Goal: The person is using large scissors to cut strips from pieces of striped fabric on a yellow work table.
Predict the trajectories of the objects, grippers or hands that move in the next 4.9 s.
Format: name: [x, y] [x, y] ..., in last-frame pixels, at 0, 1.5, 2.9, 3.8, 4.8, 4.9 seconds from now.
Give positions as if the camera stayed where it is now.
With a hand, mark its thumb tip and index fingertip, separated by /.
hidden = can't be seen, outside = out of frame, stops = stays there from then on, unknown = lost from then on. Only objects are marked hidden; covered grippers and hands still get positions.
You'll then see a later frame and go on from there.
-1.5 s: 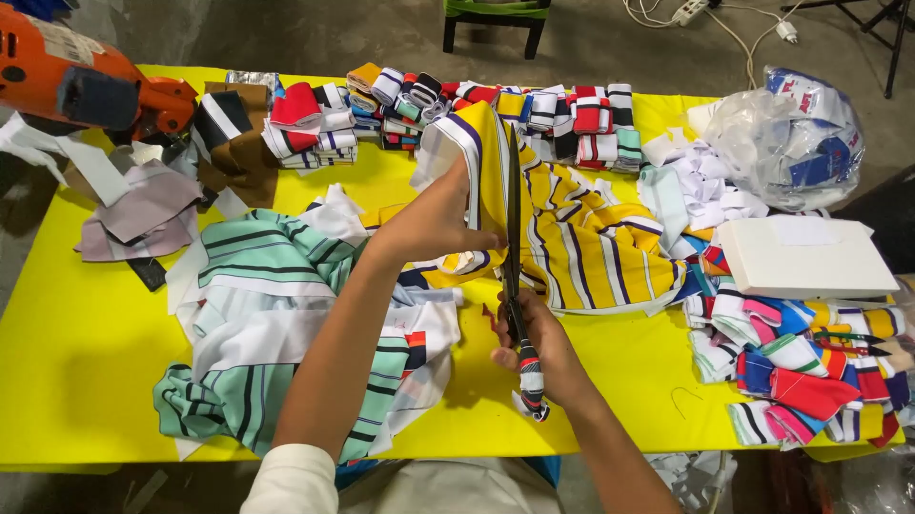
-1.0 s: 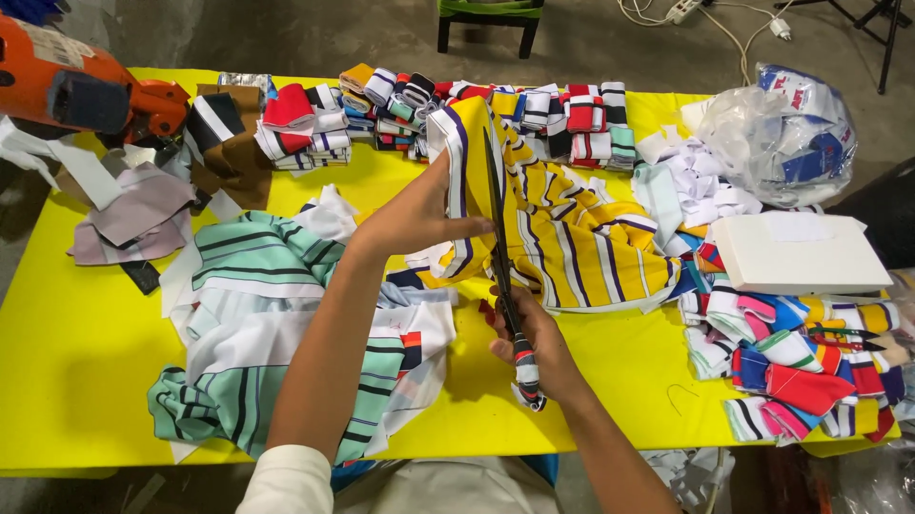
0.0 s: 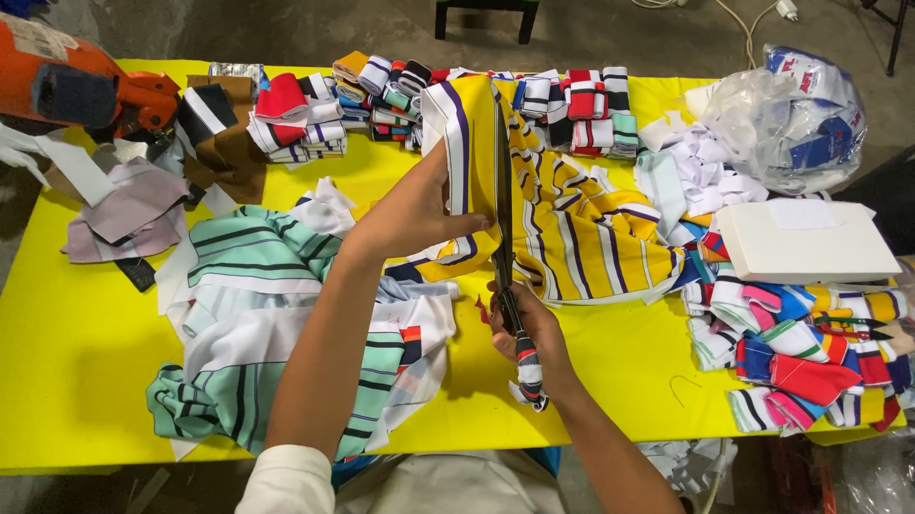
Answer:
large black scissors: [505, 264] [509, 267] [515, 267] [515, 264] [518, 278] [525, 285]
left hand: [493, 229]/[490, 138] [500, 237]/[494, 141] [503, 242]/[501, 139] [498, 246]/[502, 149] [494, 237]/[492, 133] [445, 208]/[443, 121]
right hand: [489, 335]/[490, 293] [489, 330]/[492, 298] [493, 331]/[497, 302] [492, 327]/[498, 302] [518, 306]/[501, 298] [526, 370]/[524, 320]

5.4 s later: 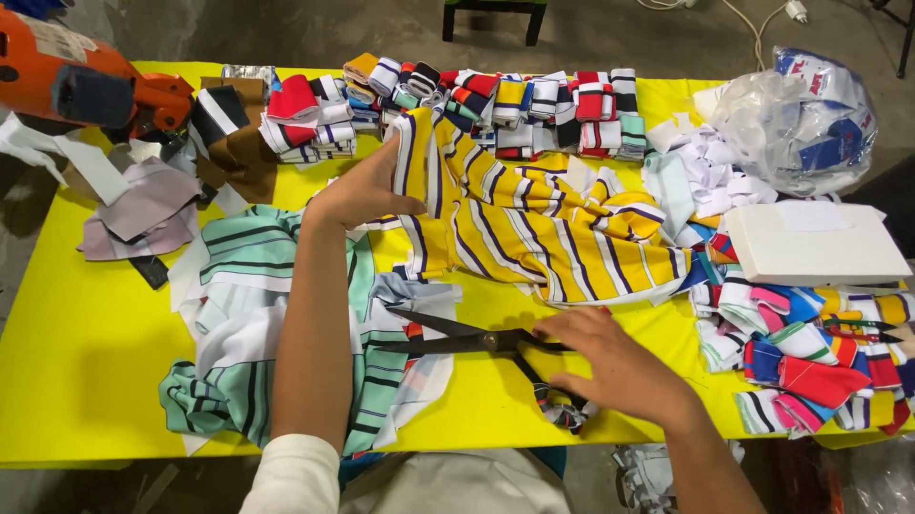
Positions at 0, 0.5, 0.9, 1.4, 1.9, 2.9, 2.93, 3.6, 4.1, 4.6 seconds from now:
yellow striped fabric: [526, 217] [508, 223] [527, 240] [531, 222] [522, 234] [514, 229] [514, 228] [519, 243] [520, 222] [538, 220]
left hand: [425, 214]/[425, 150] [407, 163]/[384, 164] [399, 200]/[402, 199] [413, 197]/[428, 198] [417, 174]/[422, 170] [413, 181]/[408, 140] [414, 185]/[409, 140] [428, 212]/[432, 203] [418, 193]/[427, 193] [459, 201]/[432, 143]
right hand: [549, 380]/[534, 329] [579, 218]/[584, 204] [616, 229]/[618, 197] [640, 236]/[631, 227] [597, 235]/[606, 218] [592, 203]/[628, 171] [583, 213]/[611, 185] [589, 225]/[590, 214] [571, 250]/[572, 223] [562, 387]/[536, 324]

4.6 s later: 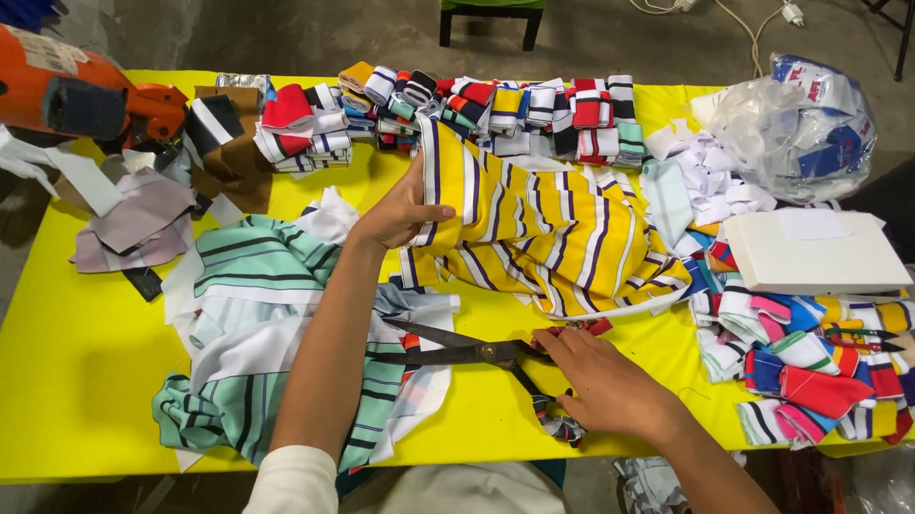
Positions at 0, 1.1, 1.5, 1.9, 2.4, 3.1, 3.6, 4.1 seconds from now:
large black scissors: [490, 353] [534, 327] [526, 340] [523, 323] [508, 288] [483, 271] [478, 281] [493, 269]
yellow striped fabric: [536, 228] [540, 235] [539, 230] [543, 234] [544, 230] [549, 246] [549, 235] [545, 229]
left hand: [456, 210]/[429, 151] [444, 204]/[421, 159] [451, 199]/[429, 150] [464, 219]/[450, 157] [470, 240]/[464, 134] [430, 134]/[430, 150] [411, 121]/[438, 132] [435, 140]/[451, 114]
right hand: [560, 398]/[534, 333] [582, 416]/[544, 340] [545, 416]/[520, 351] [544, 402]/[511, 330] [509, 368]/[486, 308] [480, 340]/[480, 305] [475, 336]/[470, 298] [485, 348]/[484, 290]

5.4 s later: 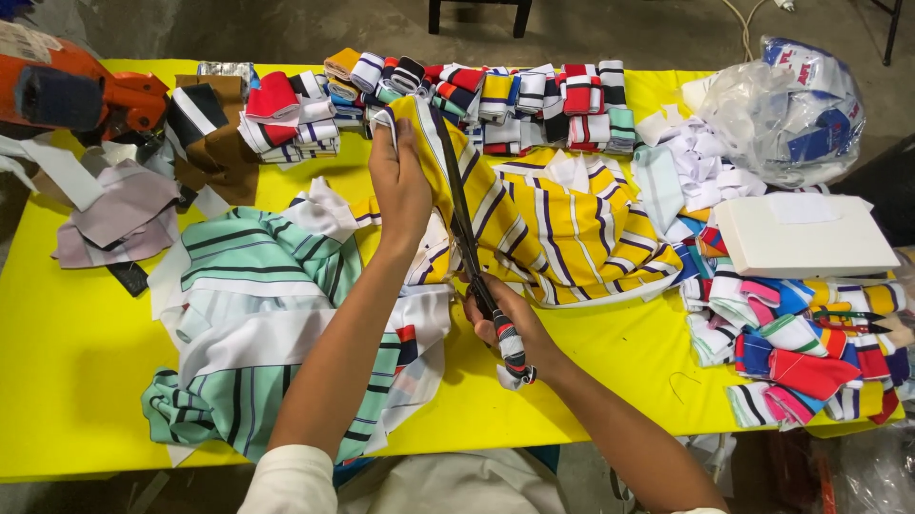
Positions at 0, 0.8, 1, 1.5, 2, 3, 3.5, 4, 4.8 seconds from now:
large black scissors: [469, 254] [473, 257] [470, 255] [475, 256] [474, 257] [473, 256] [483, 252] stops
left hand: [400, 123]/[417, 127] [408, 124]/[417, 132] [407, 123]/[415, 132] [416, 116]/[413, 102] [419, 115]/[404, 88] [411, 117]/[401, 85] [435, 136]/[418, 94] [441, 142]/[418, 97] [448, 144]/[426, 95]
right hand: [463, 327]/[463, 293] [460, 325]/[467, 306] [465, 328]/[469, 307] [468, 308]/[474, 300] [468, 333]/[476, 299] [470, 321]/[471, 310] [475, 326]/[472, 295] [475, 320]/[471, 288] [483, 312]/[476, 289]

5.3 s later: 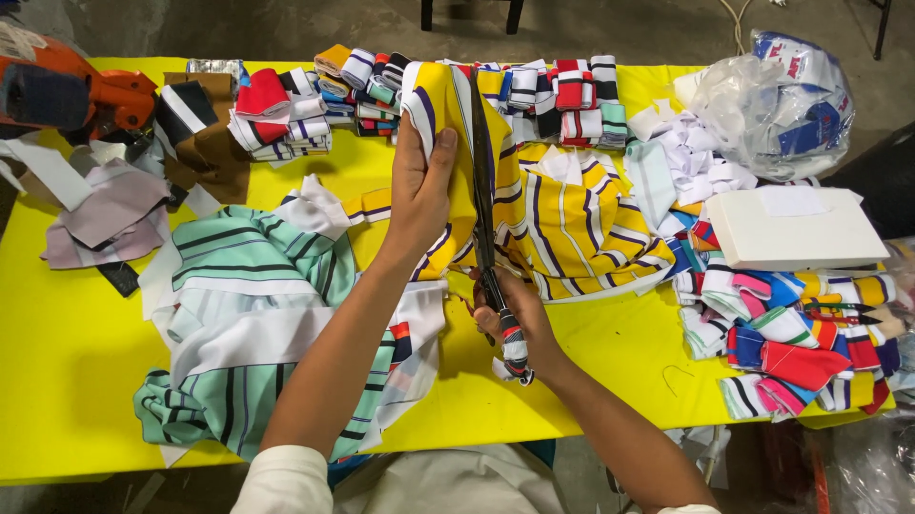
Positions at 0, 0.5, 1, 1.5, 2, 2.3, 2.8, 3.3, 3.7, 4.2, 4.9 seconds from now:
large black scissors: [485, 243] [483, 243] [484, 244] [509, 333] [481, 345] [481, 345] [481, 345] [481, 345] [480, 343] [480, 343] [544, 296]
yellow striped fabric: [536, 214] [533, 212] [534, 213] [505, 212] [496, 223] [488, 215] [511, 230] [521, 227] [527, 228] [527, 228] [529, 216]
left hand: [448, 139]/[423, 87] [437, 137]/[415, 88] [443, 135]/[435, 93] [398, 121]/[409, 95] [366, 166]/[358, 156] [348, 147]/[356, 145] [446, 211]/[430, 218] [408, 178]/[402, 194] [422, 180]/[421, 184] [405, 174]/[404, 184] [439, 134]/[434, 130]
right hand: [472, 307]/[470, 281] [473, 307]/[472, 288] [474, 308]/[472, 291] [534, 405]/[534, 331] [527, 227]/[541, 189] [614, 181]/[607, 175] [572, 212]/[576, 202] [526, 345]/[520, 311] [548, 383]/[513, 325] [550, 389]/[511, 328] [603, 375]/[537, 309]

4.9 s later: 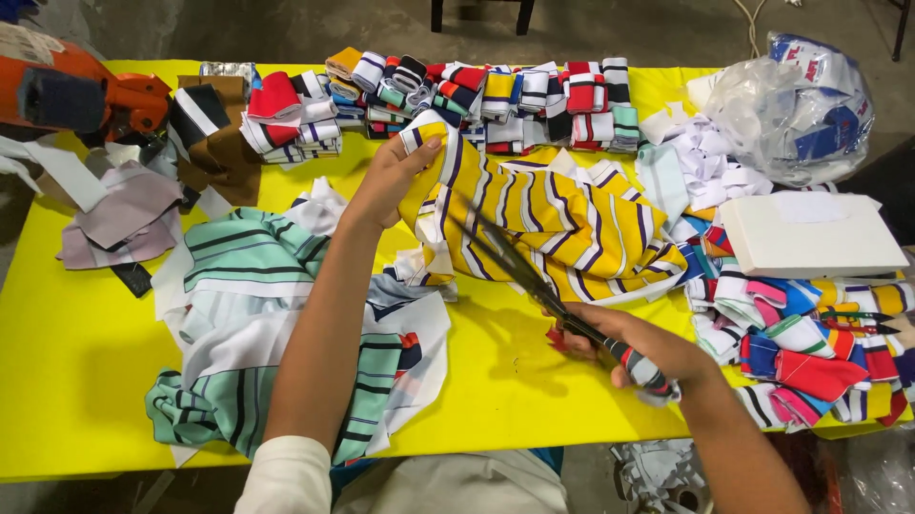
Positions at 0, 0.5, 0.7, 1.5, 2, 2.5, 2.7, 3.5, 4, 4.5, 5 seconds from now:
large black scissors: [550, 303] [507, 311] [501, 306] [496, 308] [477, 290] [484, 250] [484, 252] [479, 254] stops
yellow striped fabric: [536, 221] [536, 212] [531, 211] [539, 217] [531, 217] [549, 237] [558, 236] [556, 233] [545, 228] stops
left hand: [446, 139]/[441, 134] [436, 120]/[437, 105] [430, 116]/[432, 102] [446, 125]/[446, 104] [416, 124]/[386, 77] [454, 132]/[445, 120] [461, 135]/[462, 161] [427, 127]/[456, 126] [409, 131]/[442, 117] [404, 126]/[434, 114] [403, 123]/[439, 116]
right hand: [609, 385]/[543, 315] [530, 397]/[496, 329] [522, 394]/[492, 327] [511, 405]/[479, 318] [481, 351]/[467, 328] [468, 328]/[475, 298] [467, 332]/[475, 292] [466, 332]/[467, 286] [468, 332]/[470, 285] [470, 319]/[470, 281] [468, 317]/[468, 289]

